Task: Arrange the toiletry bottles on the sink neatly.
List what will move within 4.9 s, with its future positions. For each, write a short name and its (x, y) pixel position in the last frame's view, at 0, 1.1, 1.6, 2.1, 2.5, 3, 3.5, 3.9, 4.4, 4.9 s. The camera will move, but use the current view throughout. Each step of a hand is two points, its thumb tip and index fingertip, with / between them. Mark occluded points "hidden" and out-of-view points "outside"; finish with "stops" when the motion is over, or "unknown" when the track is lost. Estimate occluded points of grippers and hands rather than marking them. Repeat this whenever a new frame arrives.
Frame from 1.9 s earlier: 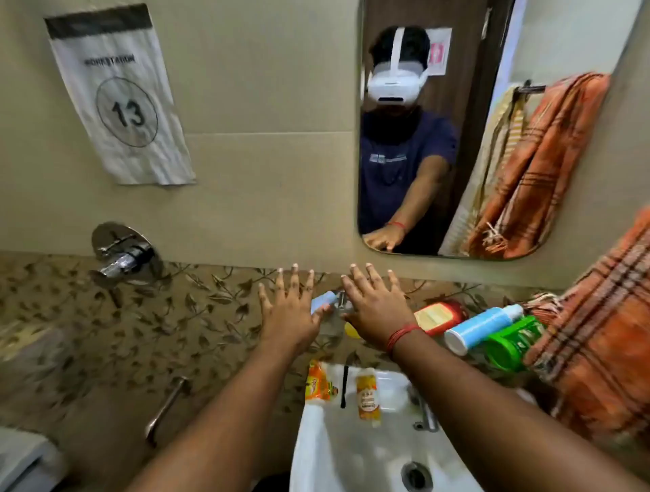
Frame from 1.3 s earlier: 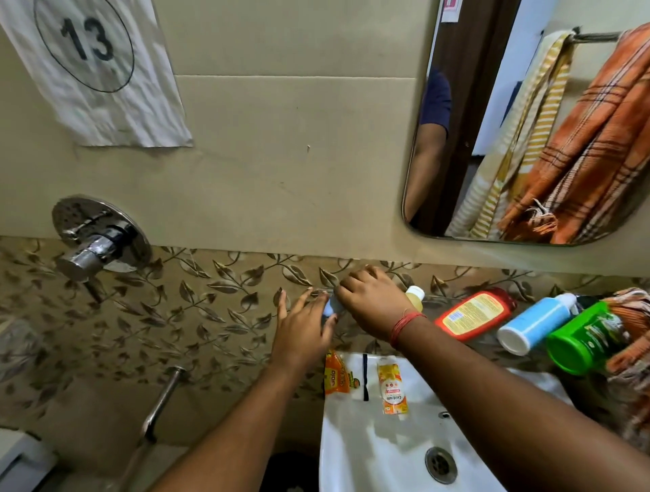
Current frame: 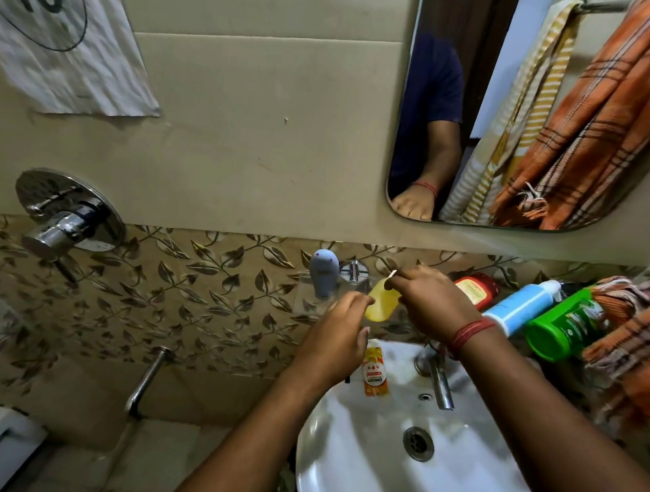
small yellow squeeze bottle: (382, 300) (385, 272) stops
red shampoo bottle: (470, 293) (470, 293) (443, 307) (457, 299) (446, 300) (472, 283) (456, 256) (460, 259) (461, 262) (466, 262)
light blue pump bottle: (520, 308) (520, 308) (520, 308) (520, 308) (520, 308) (520, 308) (520, 308) (520, 308) (520, 308) (507, 313)
left hand: (369, 321)/(376, 294) (371, 296)/(365, 262) (390, 317)/(396, 304) (440, 322)/(431, 299) (435, 328)/(433, 320) (462, 316)/(455, 296) (446, 276)/(449, 254) (444, 277)/(445, 254) (442, 284)/(442, 262) (445, 317)/(444, 305)
right hand: (402, 299)/(381, 279) (384, 284)/(383, 260) (453, 308)/(435, 280) (448, 326)/(429, 298) (461, 323)/(444, 295) (463, 301)/(489, 268) (461, 273)/(464, 236) (461, 276)/(466, 239) (462, 281)/(470, 239) (518, 300)/(532, 272)

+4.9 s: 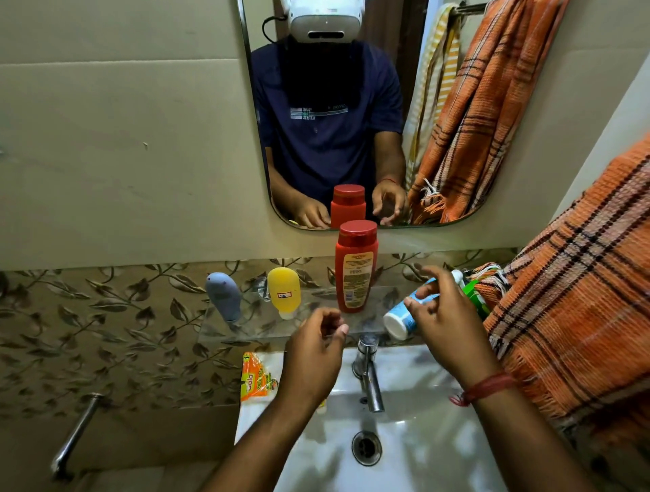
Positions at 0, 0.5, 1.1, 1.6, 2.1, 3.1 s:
light blue pump bottle: (418, 307) (426, 297) (408, 299) (425, 267) stops
green pump bottle: (474, 297) (474, 297) (474, 297) (474, 297) (474, 297) (482, 312)
left hand: (344, 325)/(342, 313) (410, 320)/(407, 295) (388, 333)/(382, 306) (419, 308)/(412, 263) (421, 312)/(409, 267) (427, 317)/(418, 297)
right hand: (408, 298)/(418, 268) (412, 315)/(414, 291) (406, 318)/(429, 298) (422, 293)/(429, 252) (425, 294)/(430, 255) (476, 292)/(477, 279)

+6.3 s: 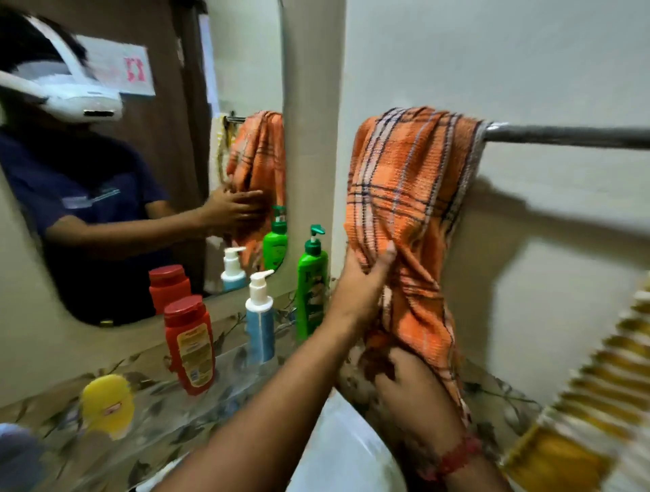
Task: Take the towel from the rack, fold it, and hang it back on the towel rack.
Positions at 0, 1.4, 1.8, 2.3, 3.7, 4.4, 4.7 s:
orange plaid towel: (408, 238) (495, 373) outside outside outside outside outside
left hand: (397, 245)/(376, 237) (507, 366)/(521, 346) outside outside outside outside outside/(428, 489)
right hand: (362, 368)/(354, 366) outside/(597, 467) outside/(591, 478) outside outside outside outside

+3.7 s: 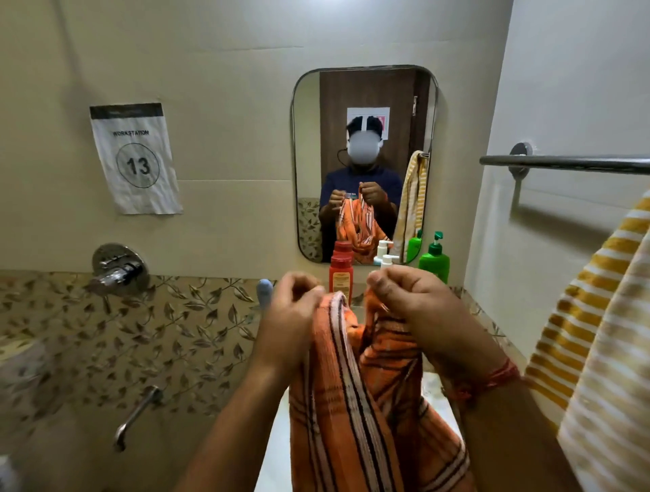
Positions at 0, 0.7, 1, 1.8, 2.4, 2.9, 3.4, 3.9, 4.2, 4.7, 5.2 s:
orange plaid towel: (366, 396) (370, 357) (351, 361) (334, 354) (337, 343) (362, 337) (346, 339) (324, 349) (326, 354) (334, 355) (316, 325)
left hand: (318, 285)/(324, 292) (335, 298)/(341, 306) (337, 253)/(340, 263) (339, 273)/(336, 282) (317, 236)/(321, 254) (313, 310)/(318, 320) (309, 300)/(311, 302) (311, 260)/(307, 275) (314, 289)/(311, 282) (302, 282)/(304, 282) (275, 232)/(283, 229)
right hand: (369, 274)/(360, 292) (373, 195)/(375, 218) (327, 273)/(328, 274) (348, 250)/(348, 259) (318, 260)/(321, 247) (431, 196)/(426, 196) (397, 234)/(397, 240) (341, 276)/(340, 280) (335, 282)/(334, 289) (339, 291)/(334, 294) (337, 247)/(330, 262)

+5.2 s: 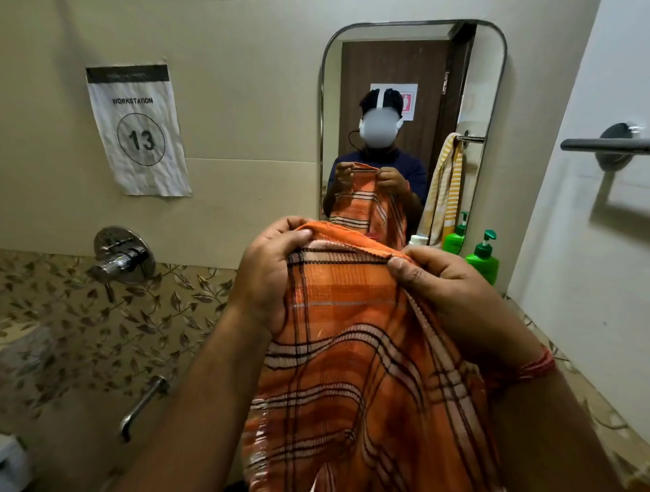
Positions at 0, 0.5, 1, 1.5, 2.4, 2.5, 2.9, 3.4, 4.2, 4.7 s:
orange plaid towel: (361, 360) (352, 355) (354, 373) (366, 377) (369, 405) (368, 404) (382, 407) (366, 409) (352, 408) (334, 410)
left hand: (306, 231)/(318, 229) (319, 222)/(329, 219) (213, 210)/(215, 215) (292, 236)/(300, 246) (402, 308)/(409, 283) (383, 293)/(385, 304) (370, 294)/(375, 267) (382, 307)/(386, 282) (364, 305)/(361, 300) (350, 285)/(347, 283)
right hand: (394, 258)/(380, 275) (426, 252)/(409, 268) (448, 311)/(444, 325) (402, 319)/(406, 328) (378, 287)/(376, 292) (381, 285)/(386, 294) (398, 294)/(398, 301) (386, 304)/(391, 307) (383, 327)/(400, 321) (403, 333)/(375, 306)

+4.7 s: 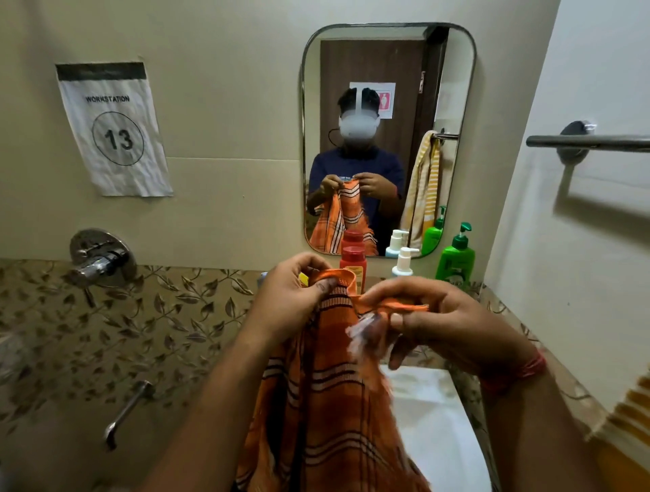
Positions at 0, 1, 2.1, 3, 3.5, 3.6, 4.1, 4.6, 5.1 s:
orange plaid towel: (325, 396) (330, 393) (339, 412) (343, 490) (321, 485) (316, 486) (308, 479) (312, 463) (308, 451)
left hand: (336, 278)/(333, 275) (356, 311)/(361, 279) (340, 287)/(351, 292) (339, 335)/(353, 341) (320, 315)/(331, 313) (324, 314)/(334, 312) (279, 292)/(286, 303) (280, 279)/(287, 287) (289, 265)/(295, 276)
right hand: (387, 319)/(361, 295) (366, 293)/(370, 293) (347, 299)/(349, 313) (340, 340)/(355, 343) (333, 382)/(335, 385) (337, 385)/(320, 387) (327, 380)/(326, 383) (343, 371)/(340, 353) (323, 405)/(326, 382)

